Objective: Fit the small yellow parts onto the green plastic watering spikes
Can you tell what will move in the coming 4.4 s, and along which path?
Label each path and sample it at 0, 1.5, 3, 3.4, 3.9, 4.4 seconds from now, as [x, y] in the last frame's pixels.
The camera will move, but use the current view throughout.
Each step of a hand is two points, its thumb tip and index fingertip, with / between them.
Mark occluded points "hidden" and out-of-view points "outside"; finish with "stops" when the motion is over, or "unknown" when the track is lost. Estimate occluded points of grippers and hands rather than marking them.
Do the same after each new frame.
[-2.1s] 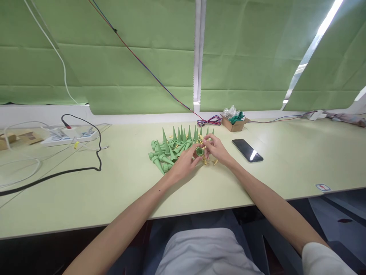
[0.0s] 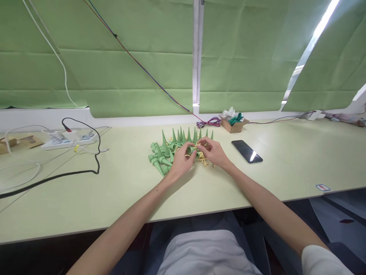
right hand: [198, 146]/[198, 146] [197, 147]/[200, 150] [197, 144]/[203, 157] [198, 143]/[204, 156] [198, 142]/[205, 158] [197, 144]/[200, 155]

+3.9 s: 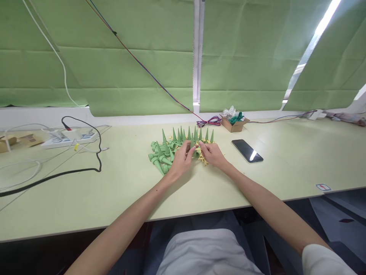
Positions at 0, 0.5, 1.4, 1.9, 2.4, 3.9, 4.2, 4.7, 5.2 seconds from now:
right hand: [199, 142]/[206, 157] [197, 143]/[200, 155] [201, 140]/[203, 148] [201, 140]/[207, 150] [203, 139]/[208, 153] [200, 140]/[204, 152] [201, 139]/[202, 149] [202, 140]/[206, 152] [201, 139]/[208, 153]

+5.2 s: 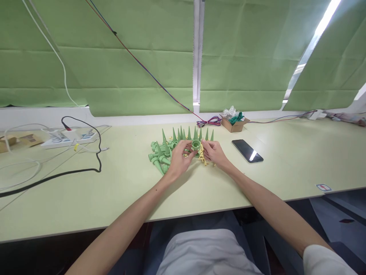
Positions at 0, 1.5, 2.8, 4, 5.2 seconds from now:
left hand: [196, 151]/[195, 145] [197, 151]/[197, 149] [202, 148]/[198, 156] [192, 140]/[192, 150] [197, 148]/[191, 144]

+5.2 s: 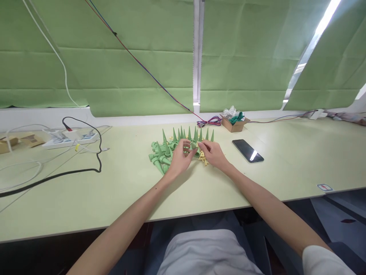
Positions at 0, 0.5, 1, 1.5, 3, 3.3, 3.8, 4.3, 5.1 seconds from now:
left hand: [198, 148]/[191, 144] [194, 142]/[194, 154] [199, 149]/[196, 149] [197, 149]/[196, 143] [199, 152]/[196, 148] [197, 148]/[193, 147] [197, 143]/[198, 154] [204, 153]/[197, 153] [194, 152]/[197, 147]

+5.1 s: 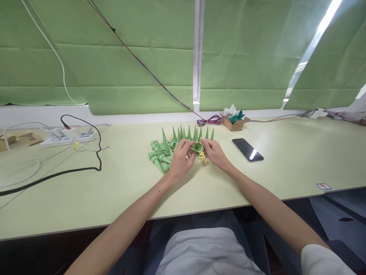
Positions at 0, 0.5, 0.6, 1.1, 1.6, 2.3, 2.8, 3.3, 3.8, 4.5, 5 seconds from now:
green plastic watering spike: [197, 147] [193, 143] [193, 143] [196, 143] [192, 142] [194, 142] [198, 148] [194, 145] [193, 146] [192, 142] [193, 143]
left hand: [194, 151]/[197, 146] [197, 143]/[194, 152] [199, 144]/[194, 153] [199, 149]/[196, 150] [195, 146]/[194, 147] [193, 139]/[197, 151] [201, 148]/[197, 148] [198, 149]/[196, 144] [193, 141]/[193, 147] [198, 145]/[194, 153] [198, 148]/[196, 147]

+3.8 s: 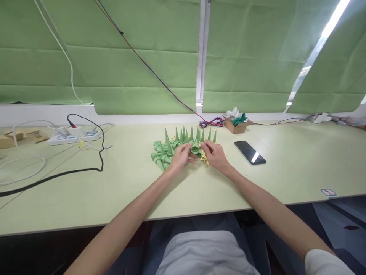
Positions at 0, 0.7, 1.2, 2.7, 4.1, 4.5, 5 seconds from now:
left hand: [196, 142]/[196, 148] [201, 146]/[196, 154] [201, 149]/[199, 148] [202, 147]/[200, 156] [205, 153]/[199, 145] [202, 149]/[194, 146] [191, 137]/[193, 145]

